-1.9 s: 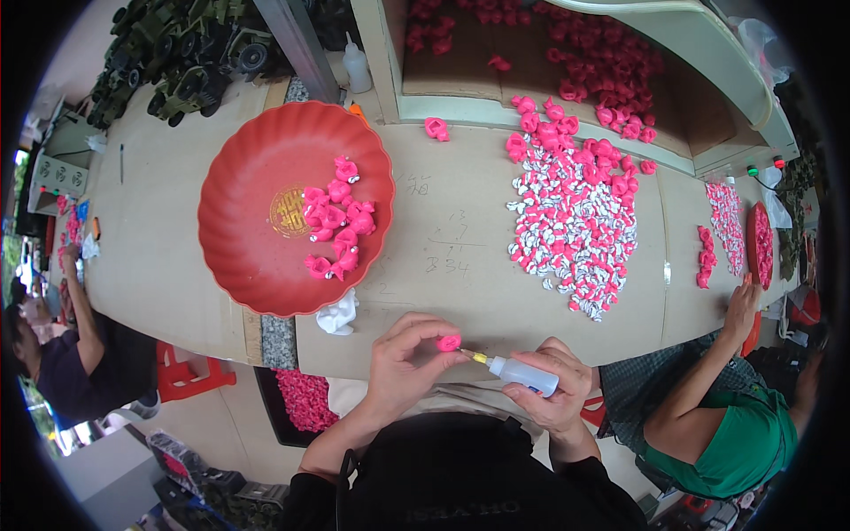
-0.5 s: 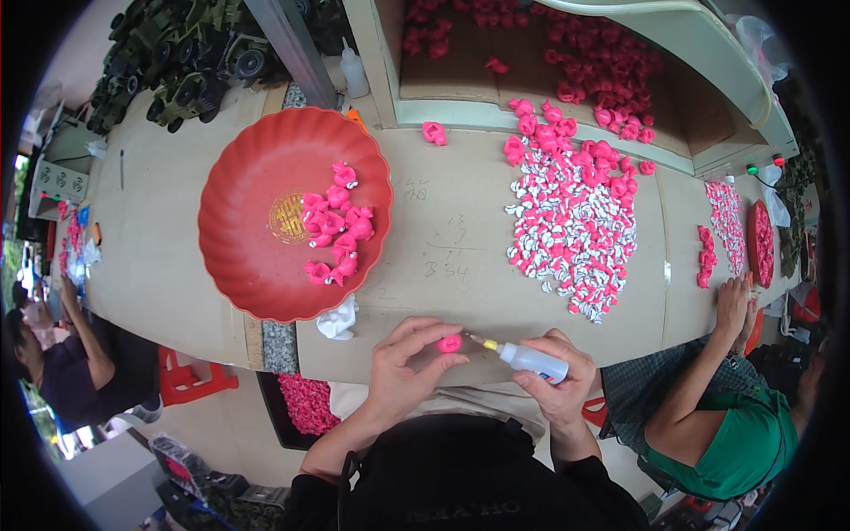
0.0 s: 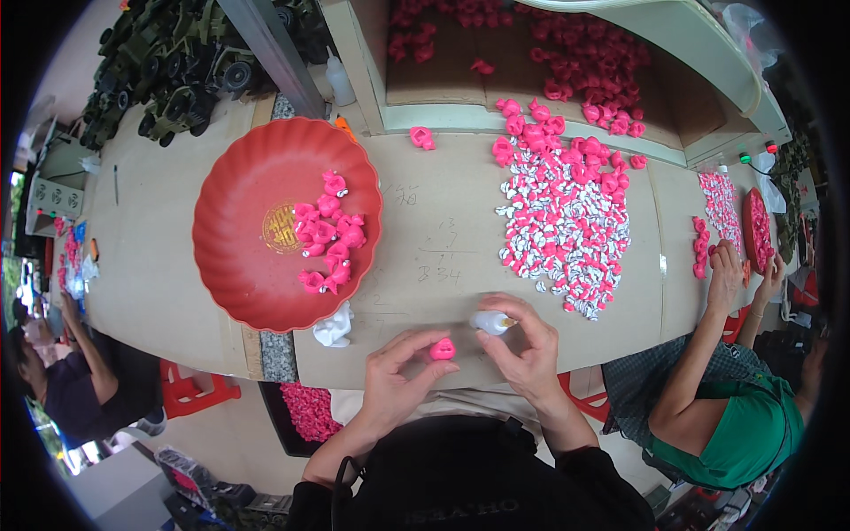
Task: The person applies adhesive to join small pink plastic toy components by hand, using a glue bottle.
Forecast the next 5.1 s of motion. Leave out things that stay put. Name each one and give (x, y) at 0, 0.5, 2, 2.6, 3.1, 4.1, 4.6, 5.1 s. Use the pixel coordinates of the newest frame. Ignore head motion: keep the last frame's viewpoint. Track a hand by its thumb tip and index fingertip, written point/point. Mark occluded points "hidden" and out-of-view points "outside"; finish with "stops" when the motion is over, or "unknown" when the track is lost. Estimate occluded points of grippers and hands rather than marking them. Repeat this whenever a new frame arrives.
glue bottle: (490, 321) (520, 365) (469, 302) stops
pink plastic toy body: (442, 349) hidden (456, 365) (461, 368) (462, 362) (473, 363) stops
small pink and white toy piece: hidden hidden hidden (524, 287) (499, 344) (484, 359) stops
right hand: (482, 335)/(490, 309) (499, 376)/(508, 349) (551, 294)/(547, 283) (534, 297)/(532, 283) (502, 345)/(504, 334) (483, 364)/(481, 357) stops

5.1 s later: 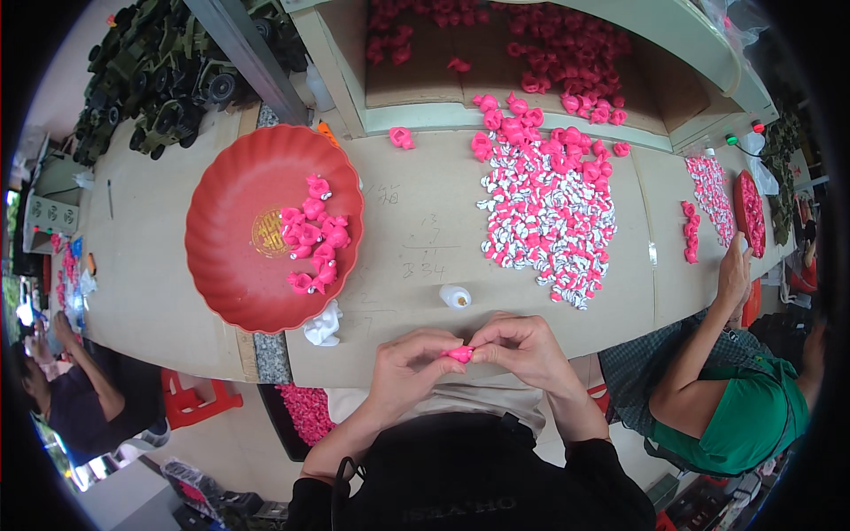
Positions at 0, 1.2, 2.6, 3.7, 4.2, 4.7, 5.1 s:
glue bottle: (454, 296) (497, 316) (515, 363) (516, 359) (534, 348) (472, 306) (473, 306)
pink plastic toy body: (401, 138) (401, 138) (448, 336) (445, 336) (446, 337) (436, 347) (458, 353)
left hand: (459, 363)/(459, 344) (364, 235)/(359, 198) (449, 350)/(449, 326) (448, 348)/(447, 327) (446, 351)/(445, 326) (428, 360)/(428, 339) (453, 366)/(456, 343)
right hand: (473, 355)/(470, 348) (487, 328)/(494, 308) (495, 375)/(508, 343) (497, 369)/(507, 341) (510, 361)/(520, 332) (481, 320)/(491, 296) (557, 301)/(565, 295)

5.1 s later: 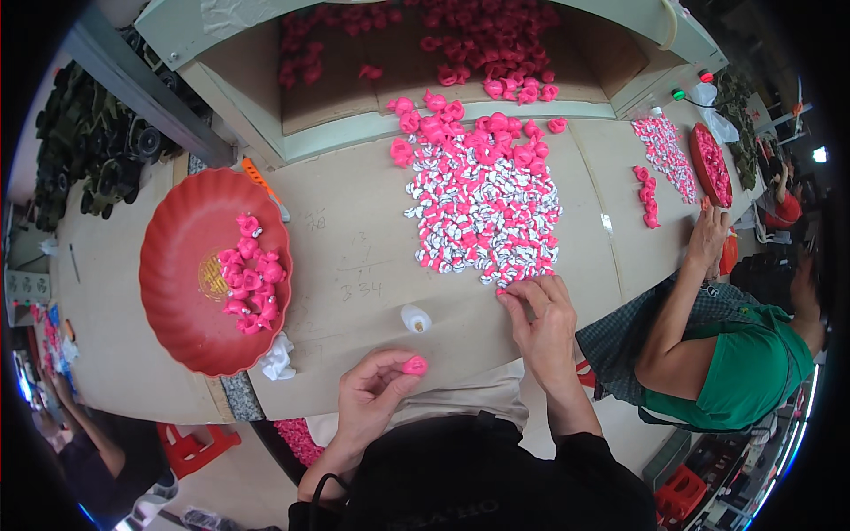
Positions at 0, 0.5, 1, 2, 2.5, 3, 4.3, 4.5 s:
glue bottle: (416, 319) (416, 319) (416, 319) (416, 319) (416, 319) (445, 307) (477, 354) (478, 353)
pink plastic toy body: (414, 365) (424, 368) (428, 375) (424, 380) hidden hidden hidden hidden
pink plastic toy body: (401, 151) (401, 151) (401, 151) (401, 151) (401, 151) (403, 161) (405, 334) (403, 336)
small pink and white toy piece: (501, 289) (438, 361) (443, 366) (434, 374) hidden hidden hidden hidden
left hand: (413, 377)/(412, 355) (420, 381)/(418, 357) (427, 378)/(431, 359) (419, 381)/(429, 367) (305, 267)/(293, 246) (411, 170)/(395, 157) (409, 346)/(408, 324) (408, 348)/(407, 325)
right hand: (511, 294)/(517, 286) (450, 369)/(446, 356) (449, 373)/(445, 358) (437, 379)/(436, 373) (423, 329)/(432, 296) (432, 324)/(435, 292) (460, 366)/(467, 336) (461, 364)/(468, 334)

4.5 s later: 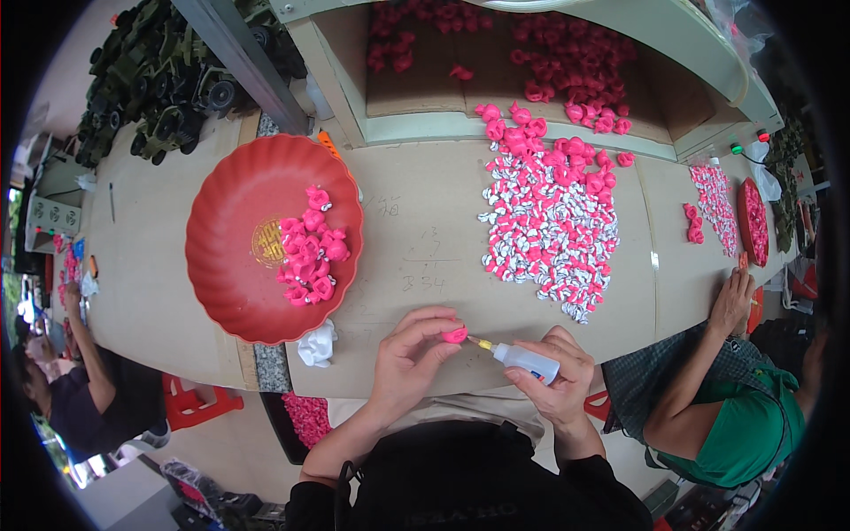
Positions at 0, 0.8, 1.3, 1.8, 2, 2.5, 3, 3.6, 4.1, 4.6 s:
glue bottle: (526, 362) (510, 336) (467, 313) stops
pink plastic toy body: (453, 335) (438, 341) (440, 359) (458, 362) (462, 360) (472, 364) (475, 368) (471, 374) hidden hidden
small pink and white toy piece: hidden hidden hidden (524, 306) (526, 305) (482, 361) (485, 367) (479, 371) hidden hidden
left hand: (454, 347)/(459, 325) (439, 355)/(440, 333) (441, 371)/(441, 348) (458, 376)/(461, 353) (460, 374)/(463, 349) (470, 374)/(474, 352) (471, 375)/(479, 356) (462, 376)/(480, 362) (358, 289)/(358, 266) (523, 137)/(522, 100)
right hand: (504, 371)/(517, 344) (493, 349)/(502, 317) (515, 319)/(523, 301) (526, 314)/(530, 303) (525, 317)/(529, 306) (492, 365)/(486, 354) (490, 376)/(489, 362) (479, 377)/(482, 369) (493, 345)/(498, 328) (457, 328)/(464, 302)

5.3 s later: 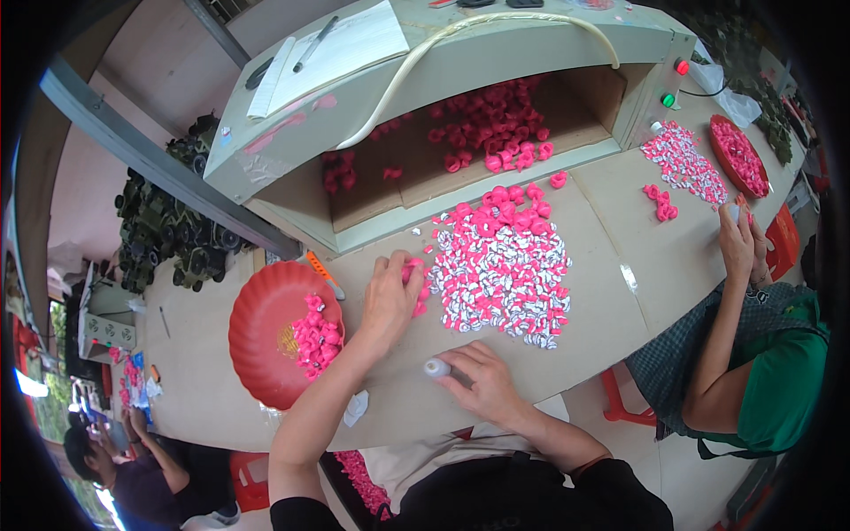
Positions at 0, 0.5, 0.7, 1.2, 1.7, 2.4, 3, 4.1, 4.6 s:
glue bottle: (437, 368) (463, 351) (473, 350) (473, 404) (467, 404) (483, 394) (434, 371) stops
pink plastic toy body: hidden (414, 356) (413, 361) (404, 389) (400, 391) (405, 392) (404, 402) stops
handful of pink toy bodies: (416, 283) (423, 321) stops
small pink and white toy piece: hidden hidden hidden hidden hidden hidden hidden (455, 386) (444, 399)
left hand: (417, 266)/(408, 258) (434, 376)/(412, 340) (440, 372)/(424, 348) (446, 397)/(431, 383) (443, 398)/(430, 385) (448, 402)/(431, 384) (435, 419)/(428, 397) (444, 417)/(437, 394) (446, 416)/(442, 395)
right hand: (437, 381)/(438, 360) (454, 366)/(460, 339) (465, 366)/(470, 339) (467, 417)/(469, 389) (462, 417)/(463, 390) (473, 411)/(475, 383) (452, 378)/(449, 356) (462, 391)/(458, 379) (457, 413)/(443, 396)

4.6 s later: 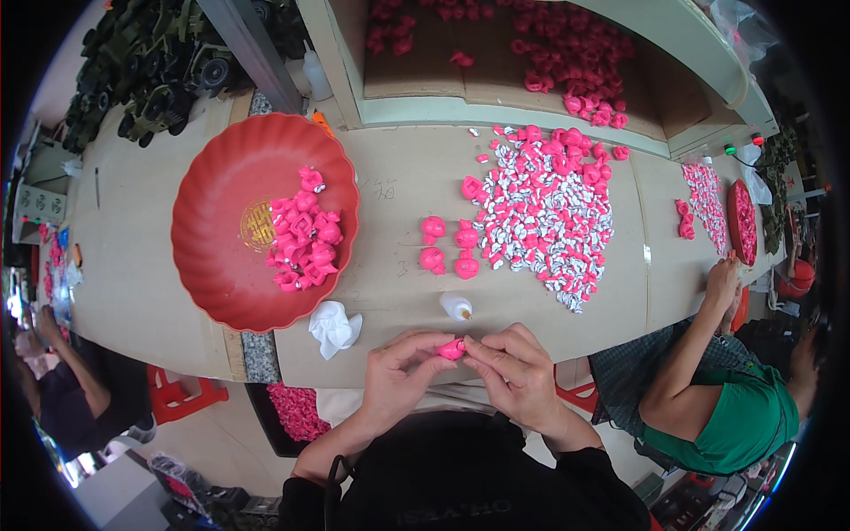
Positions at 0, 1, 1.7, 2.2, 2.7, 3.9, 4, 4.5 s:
glue bottle: (456, 307) (456, 307) (456, 307) (478, 314) (506, 355) (508, 347) (513, 341) (517, 337)
pink plastic toy body: (450, 349) (463, 365) (373, 288) (243, 248) stops
pink plastic toy body: (432, 259) (432, 259) (432, 259) (439, 268) (430, 326) stops
small pink and white toy piece: (461, 344) (470, 362) (381, 285) hidden hidden hidden hidden hidden
left hand: (451, 362)/(451, 336) (444, 363)/(469, 348) (378, 310)/(379, 285) (440, 276)/(432, 252) (440, 334)/(435, 309) (435, 335)/(437, 316) (436, 340)/(434, 312) (438, 348)/(433, 312)
right hand: (469, 362)/(466, 342) (471, 365)/(471, 358) (479, 351)/(479, 332) (467, 327)/(476, 299) (484, 368)/(498, 334) (489, 360)/(498, 328) (491, 357)/(501, 326) (496, 356)/(504, 321)

